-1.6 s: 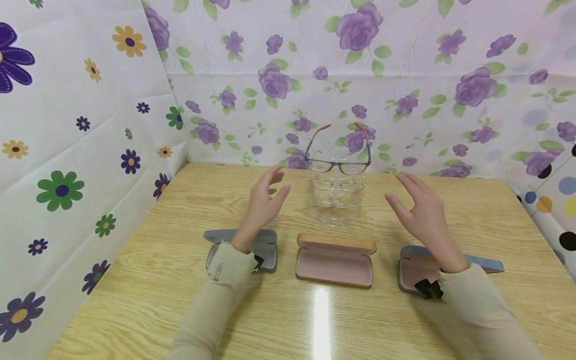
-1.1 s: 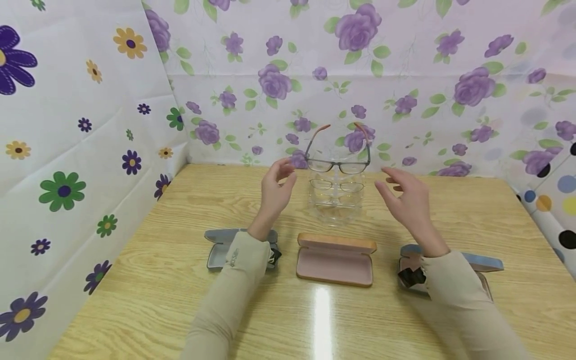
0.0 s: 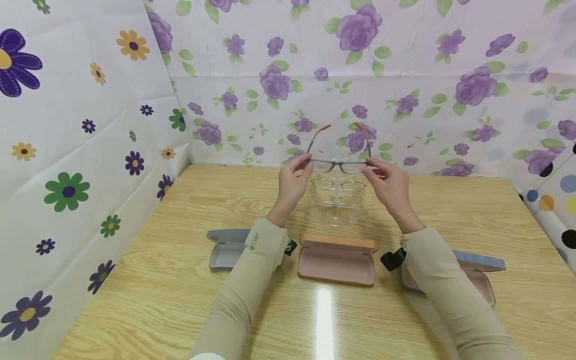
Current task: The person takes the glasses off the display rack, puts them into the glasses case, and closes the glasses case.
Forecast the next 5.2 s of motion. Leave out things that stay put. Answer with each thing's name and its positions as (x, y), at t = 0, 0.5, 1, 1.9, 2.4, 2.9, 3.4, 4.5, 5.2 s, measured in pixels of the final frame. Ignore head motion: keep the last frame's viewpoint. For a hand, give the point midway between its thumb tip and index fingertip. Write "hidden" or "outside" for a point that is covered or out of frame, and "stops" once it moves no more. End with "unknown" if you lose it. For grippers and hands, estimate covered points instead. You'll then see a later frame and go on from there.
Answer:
dark-framed glasses with orange temples: (338, 163) (339, 162) (340, 165) (338, 176) (340, 182) (340, 190) (341, 202) (340, 226) (340, 235)
left hand: (308, 160) (309, 159) (309, 162) (305, 171) (305, 177) (301, 180) (299, 188) (299, 206) (303, 214)
right hand: (359, 163) (362, 162) (365, 165) (367, 175) (370, 181) (370, 190) (374, 201) (372, 224) (370, 232)

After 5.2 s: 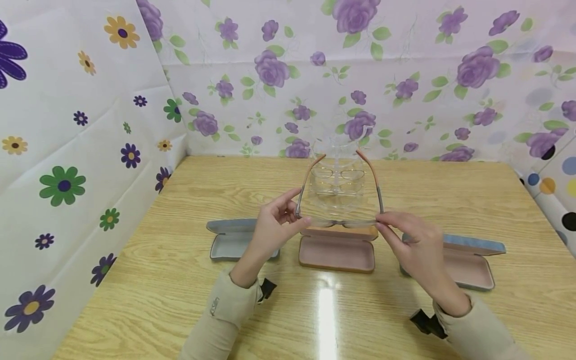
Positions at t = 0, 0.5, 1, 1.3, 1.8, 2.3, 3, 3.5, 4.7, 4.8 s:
left hand: (302, 202) (305, 203) (306, 205) (307, 206) (306, 206) (307, 206) (309, 208) (310, 211) stops

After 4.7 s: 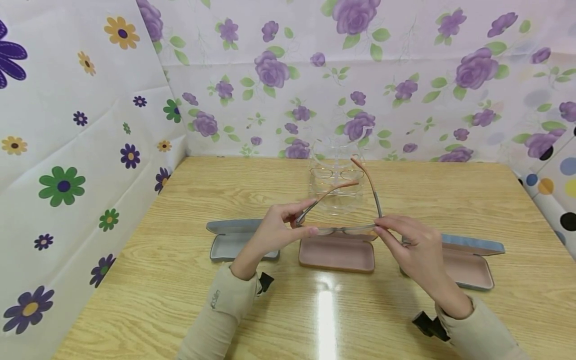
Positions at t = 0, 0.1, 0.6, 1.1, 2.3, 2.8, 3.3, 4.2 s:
left hand: (314, 213) (315, 213) (316, 214) (315, 215) (317, 219) stops

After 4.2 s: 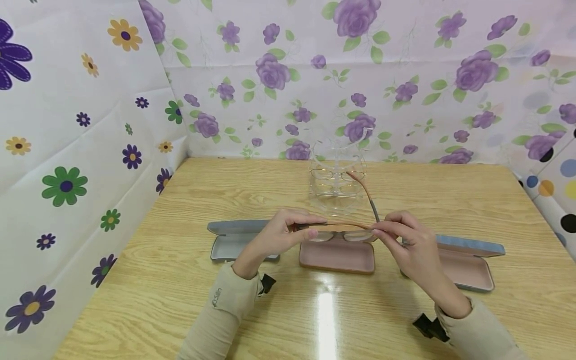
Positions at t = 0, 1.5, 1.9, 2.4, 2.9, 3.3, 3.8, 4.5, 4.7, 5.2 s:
right hand: (368, 230) (363, 215) (361, 215) (358, 214) (355, 215) stops

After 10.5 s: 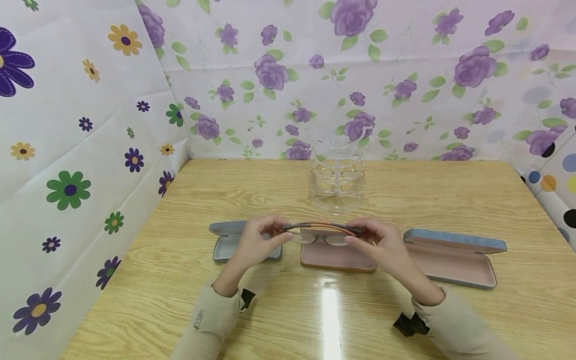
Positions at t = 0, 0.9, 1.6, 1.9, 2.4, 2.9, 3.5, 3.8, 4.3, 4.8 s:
dark-framed glasses with orange temples: (320, 235) (300, 239) (286, 242) (281, 243) (270, 247) (259, 247) (249, 247) stops
left hand: (288, 230) (269, 234) (257, 235) (252, 237) (242, 243) (232, 243) (224, 244) (222, 245) (222, 241) (222, 240)
right hand: (342, 232) (322, 235) (309, 239) (305, 239) (295, 243) (284, 243) (274, 242) (271, 240) (273, 240) (270, 244)

